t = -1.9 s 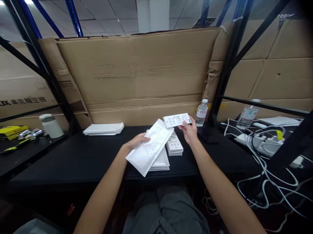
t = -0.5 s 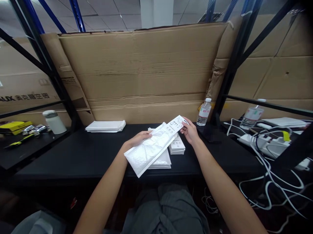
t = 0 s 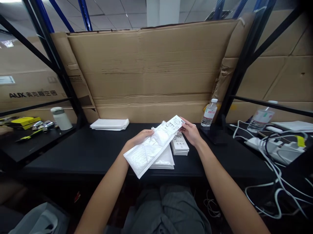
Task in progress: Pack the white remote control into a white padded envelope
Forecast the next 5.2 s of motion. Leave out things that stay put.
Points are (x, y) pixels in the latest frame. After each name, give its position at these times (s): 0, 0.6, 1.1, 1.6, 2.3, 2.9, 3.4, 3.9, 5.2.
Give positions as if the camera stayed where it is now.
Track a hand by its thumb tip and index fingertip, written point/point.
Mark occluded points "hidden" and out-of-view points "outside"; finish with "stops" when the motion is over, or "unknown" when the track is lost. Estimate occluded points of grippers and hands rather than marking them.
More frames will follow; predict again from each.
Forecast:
white padded envelope: (149, 150) (150, 148) (145, 145) (130, 147) (140, 127) (160, 116) (165, 123) (165, 125) (160, 125)
white padded envelope: (165, 158) (165, 158) (165, 158) (165, 158) (165, 158) (159, 144) (159, 147) (158, 146) (156, 144)
left hand: (156, 133)/(160, 134) (155, 131)/(158, 133) (154, 129)/(158, 131) (153, 129)/(156, 130) (140, 120)/(148, 117) (152, 132)/(153, 129) (157, 140)/(156, 132) (157, 139)/(156, 134) (155, 135)/(151, 129)
right hand: (182, 124)/(180, 118) (176, 123)/(174, 123) (166, 125)/(165, 132) (163, 124)/(161, 125) (167, 115)/(169, 113) (174, 116)/(177, 111) (180, 124)/(181, 121) (181, 126)/(180, 122) (182, 129)/(184, 128)

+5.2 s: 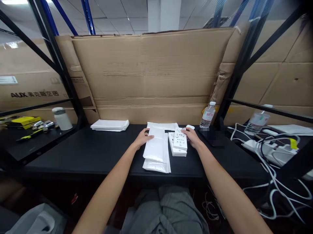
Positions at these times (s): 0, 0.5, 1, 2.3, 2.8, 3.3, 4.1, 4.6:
white padded envelope: (156, 145) (153, 145) (152, 148) stops
white remote control box: (180, 138) (183, 124) (180, 126) (176, 131) (175, 130) (174, 131) (171, 130) (169, 130)
left hand: (155, 136)/(151, 130) (155, 135)/(155, 132) (156, 135)/(156, 133) (157, 136)/(157, 135) stops
right hand: (181, 131)/(183, 130) (189, 124)/(193, 122) (185, 126)/(189, 121) (185, 128)/(186, 125) (185, 127)/(182, 124) (183, 127)/(181, 124) (178, 128)/(176, 124) (174, 131)/(171, 127)

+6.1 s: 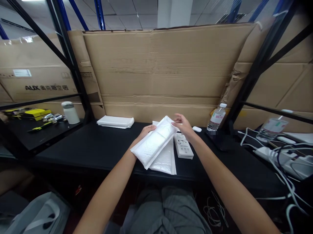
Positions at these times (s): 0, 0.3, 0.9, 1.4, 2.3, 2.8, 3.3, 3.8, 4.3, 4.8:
white padded envelope: (154, 142) (153, 141) (166, 120) (163, 123) (167, 121) (169, 123) stops
white padded envelope: (165, 160) (165, 160) (165, 160) (165, 160) (165, 160) (165, 160) (165, 160) (165, 160) (166, 151) (167, 152)
white remote control box: (183, 146) (183, 146) (183, 146) (183, 146) (183, 146) (183, 146) (183, 146) (183, 146) (183, 144) (187, 134)
left hand: (157, 128)/(158, 129) (156, 126)/(158, 128) (153, 127)/(151, 122) (154, 127)/(151, 123) (152, 126)/(150, 122) (155, 127)/(154, 122) (156, 125)/(155, 120) (161, 133)/(158, 132) (160, 135)/(159, 132) (162, 132)/(160, 129)
right hand: (172, 122)/(175, 115) (170, 126)/(170, 125) (177, 118)/(180, 115) (172, 121)/(175, 118) (180, 124)/(181, 120) (181, 126)/(181, 122) (182, 127)/(181, 122) (183, 130)/(183, 130) (180, 134)/(182, 133) (190, 127)/(192, 127)

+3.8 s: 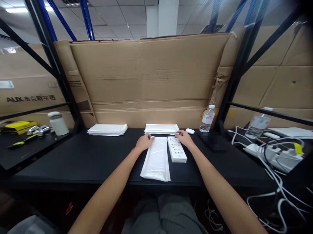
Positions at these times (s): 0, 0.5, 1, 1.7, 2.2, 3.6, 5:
white padded envelope: (156, 159) (156, 158) (154, 158) (153, 169) (153, 168) (153, 169) (152, 164)
white remote control box: (177, 149) (177, 148) (180, 137) (175, 134) (174, 136) (172, 139) hidden
left hand: (154, 138)/(152, 138) (154, 141)/(152, 137) (155, 138)/(153, 135) (161, 144)/(161, 138) (161, 145)/(161, 139) (160, 143)/(161, 141) (157, 136)/(156, 134)
right hand: (176, 134)/(177, 133) (173, 138)/(176, 137) (183, 130)/(185, 130) (182, 129)/(185, 128) (181, 131)/(182, 130) (179, 132)/(179, 132) (167, 139)/(165, 142)

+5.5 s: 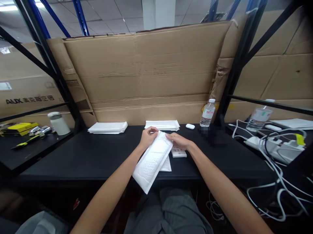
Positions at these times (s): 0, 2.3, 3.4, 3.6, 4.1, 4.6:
white padded envelope: (153, 161) (162, 123) stops
white padded envelope: (167, 165) (144, 150) (147, 144) stops
white remote control box: (179, 151) hidden (175, 133) (173, 134) (172, 135) (169, 138)
left hand: (159, 133)/(158, 132) (153, 140)/(154, 135) (161, 147)/(160, 135) (161, 147)/(159, 135) (161, 148)/(160, 136) (163, 148)/(162, 137)

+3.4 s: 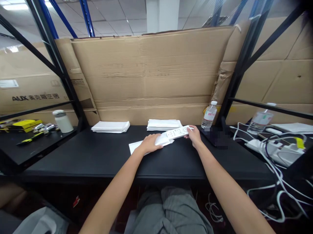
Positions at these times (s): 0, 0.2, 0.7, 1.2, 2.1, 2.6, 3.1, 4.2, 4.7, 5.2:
white remote control box: (177, 133) (175, 134) (174, 136) (171, 139) hidden hidden hidden hidden hidden hidden
right hand: (187, 128)/(188, 126) (185, 129)/(186, 127) (181, 131)/(181, 130) (178, 134)/(177, 135) (171, 140)/(169, 137) (171, 138)/(169, 136) (170, 136)/(168, 136) (169, 138)/(165, 136) (168, 139)/(164, 136) (175, 131)/(175, 129)

